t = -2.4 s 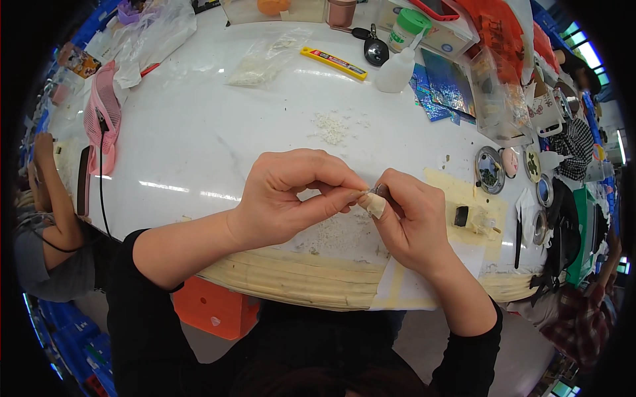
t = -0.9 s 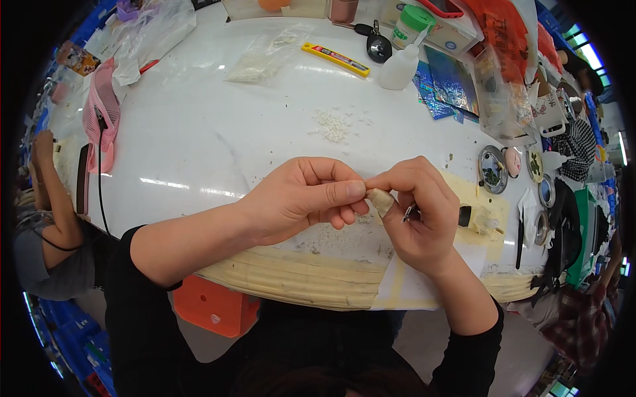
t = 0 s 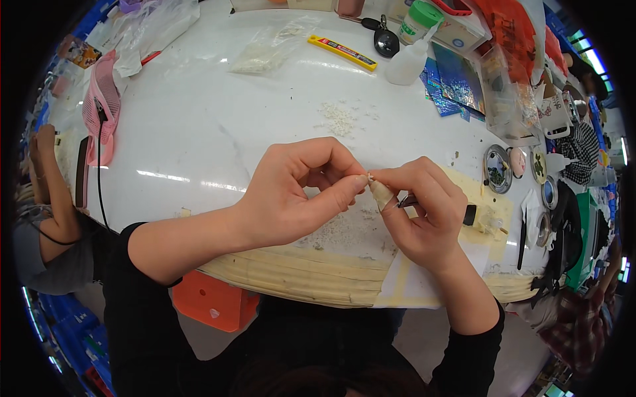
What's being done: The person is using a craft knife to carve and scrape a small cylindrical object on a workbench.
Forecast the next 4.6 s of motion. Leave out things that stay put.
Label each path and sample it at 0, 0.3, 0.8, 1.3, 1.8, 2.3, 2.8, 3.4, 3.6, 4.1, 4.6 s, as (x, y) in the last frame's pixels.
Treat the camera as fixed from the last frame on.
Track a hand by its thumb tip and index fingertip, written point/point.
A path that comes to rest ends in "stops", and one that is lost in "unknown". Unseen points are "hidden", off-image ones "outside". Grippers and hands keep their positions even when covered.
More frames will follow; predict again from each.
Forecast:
metal craft knife with black end: (415, 200) (418, 201) (396, 183) (396, 184) (394, 188) (395, 189) (395, 188) (406, 245) (408, 213) (405, 191) (394, 190)
tiny white cylindrical piece: (370, 178) (370, 178) (372, 183) (372, 184) (370, 187) (365, 182) (366, 185) (371, 181) (366, 176) (369, 184) (371, 191)
right hand: (389, 198)/(377, 175) (390, 196)/(379, 176) (373, 192)/(402, 189) (378, 191)/(401, 190) (381, 196)/(398, 193) (370, 200)/(399, 196) (375, 197)/(403, 194) (389, 198)/(420, 226) (385, 193)/(419, 207) (379, 197)/(405, 194) (375, 198)/(401, 197)

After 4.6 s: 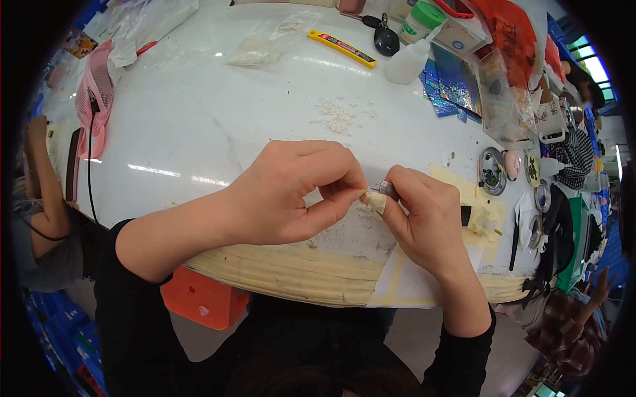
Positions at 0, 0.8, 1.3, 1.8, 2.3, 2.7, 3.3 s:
metal craft knife with black end: (391, 190) (385, 197) (401, 213) (412, 213) (417, 204) (413, 196) (412, 197)
left hand: (345, 191)/(351, 192) (338, 196)/(348, 196) (359, 191)/(347, 196) unknown
right hand: (371, 196)/(397, 197) (372, 205)/(388, 201) (374, 206)/(375, 182) (381, 203)/(384, 191) (383, 203)/(378, 184) (375, 208)/(378, 194) (376, 210)/(380, 199)

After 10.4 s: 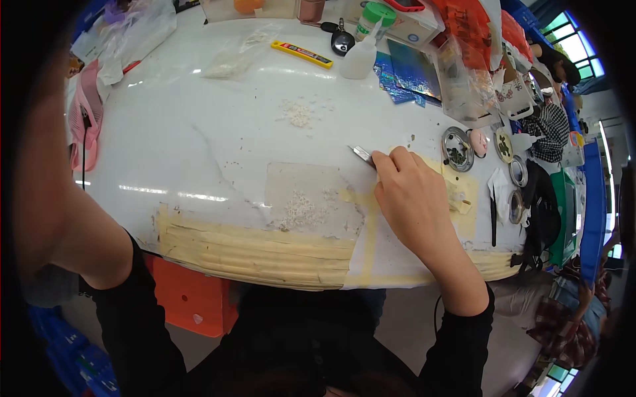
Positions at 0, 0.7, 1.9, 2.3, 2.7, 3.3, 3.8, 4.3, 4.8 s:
metal craft knife with black end: (374, 162) (379, 158) (374, 126) (378, 134) (390, 133) (378, 172) (376, 174) (364, 151) (366, 163)
tiny white cylindrical piece: hidden hidden hidden hidden hidden (341, 165) (341, 172) (332, 145) (334, 165)
right hand: (391, 182)/(384, 163) (394, 176)/(387, 159) (379, 141)/(372, 118) (382, 143)/(373, 125) (377, 142)/(375, 133) (351, 178)/(348, 162) (357, 181)/(348, 163) (361, 161)/(357, 150) (345, 176)/(370, 165)

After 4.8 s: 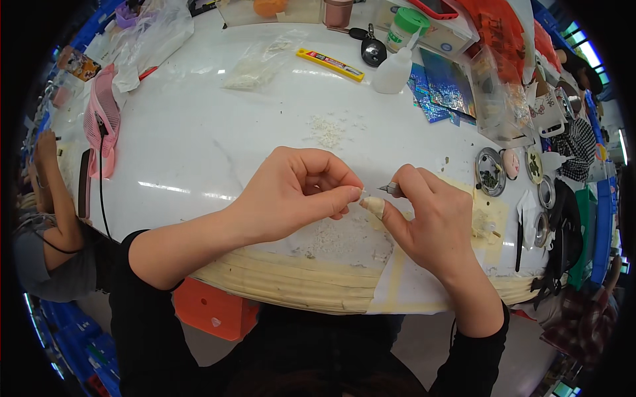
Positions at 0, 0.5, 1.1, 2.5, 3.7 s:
metal craft knife with black end: (396, 190) (388, 197) (384, 201) (389, 202) (403, 217)
right hand: (373, 203)/(400, 192) (377, 204)/(399, 199) (384, 204)/(397, 202) (376, 209)/(397, 205) (383, 201)/(367, 181)

